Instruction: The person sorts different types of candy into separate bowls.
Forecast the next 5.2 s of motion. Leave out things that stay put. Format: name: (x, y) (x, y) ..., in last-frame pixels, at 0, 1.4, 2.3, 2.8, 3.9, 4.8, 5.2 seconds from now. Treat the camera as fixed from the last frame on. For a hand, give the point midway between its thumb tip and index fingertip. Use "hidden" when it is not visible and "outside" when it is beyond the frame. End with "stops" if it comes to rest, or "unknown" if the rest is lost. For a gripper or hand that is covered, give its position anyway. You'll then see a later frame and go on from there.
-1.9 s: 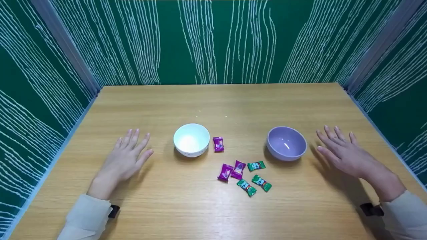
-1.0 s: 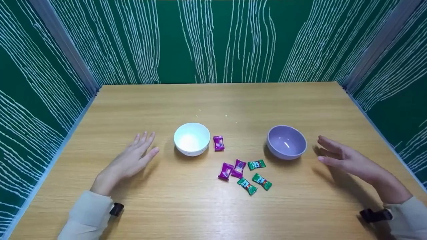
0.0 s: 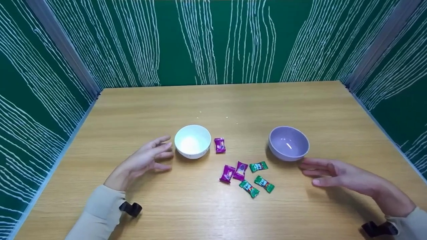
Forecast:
green wrapped candy: (264, 184) (264, 184) (260, 184) (258, 182) (247, 171) (225, 155) (218, 148)
left hand: (178, 139) (187, 141) (189, 140) (189, 140) (189, 140) stops
right hand: (315, 169) (270, 181) (267, 184) (265, 183) (253, 166) (231, 148) (223, 141)

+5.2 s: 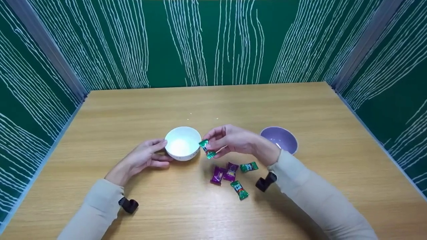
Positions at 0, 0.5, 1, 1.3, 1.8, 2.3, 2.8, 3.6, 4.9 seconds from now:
green wrapped candy: (207, 149) (192, 142) (179, 144) (179, 146) (179, 149) stops
right hand: (213, 142) (197, 135) (186, 137) (185, 139) (186, 138) (192, 137) (227, 148) (248, 165) (248, 172)

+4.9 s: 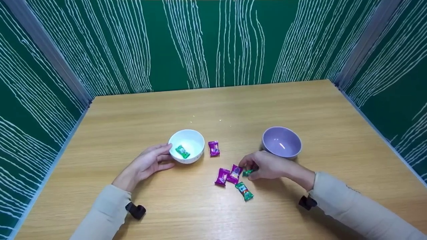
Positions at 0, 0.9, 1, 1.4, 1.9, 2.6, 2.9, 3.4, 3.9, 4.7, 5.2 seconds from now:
green wrapped candy: (248, 173) (245, 175) (244, 174) (242, 175) (232, 168) (209, 157) (199, 149) (189, 148) stops
right hand: (253, 172) (249, 173) (248, 172) (246, 171) (236, 163) (212, 151) (203, 144) (193, 142) (193, 142) (192, 140) (193, 137)

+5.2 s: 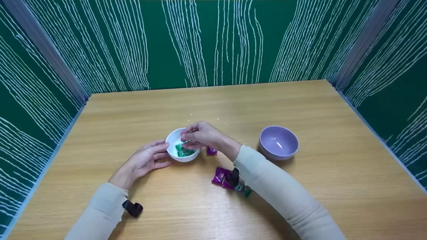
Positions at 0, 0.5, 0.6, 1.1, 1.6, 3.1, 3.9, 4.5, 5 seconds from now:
green wrapped candy: (243, 189) (243, 189) (243, 189) (243, 189) (243, 189) (247, 191) (245, 189) (237, 183) (230, 179)
right hand: (190, 136) (193, 134) (194, 134) (215, 152) (243, 175) (248, 188) (245, 186) (237, 180) (232, 176)

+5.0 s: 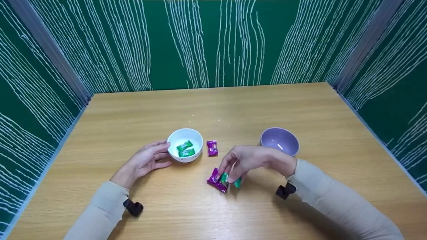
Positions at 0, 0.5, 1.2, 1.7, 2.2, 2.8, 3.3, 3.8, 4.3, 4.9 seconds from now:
green wrapped candy: (231, 180) (218, 168) (194, 150) (188, 143) (183, 142) (183, 143) (186, 148) stops
right hand: (232, 177) (221, 164) (198, 143) (192, 135) (188, 135) (188, 136) (187, 136) (189, 135) (203, 128) (256, 112)

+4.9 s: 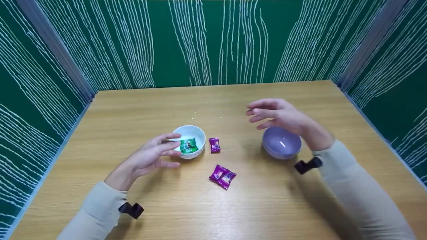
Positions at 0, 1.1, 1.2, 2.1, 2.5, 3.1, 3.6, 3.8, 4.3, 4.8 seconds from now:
left hand: (189, 138) (226, 156) (227, 158) (230, 160) (232, 162) (233, 168) stops
right hand: (259, 109) (306, 120) (303, 122) (298, 128) (298, 128) (294, 127) (293, 127) (295, 126) (296, 126) (298, 128)

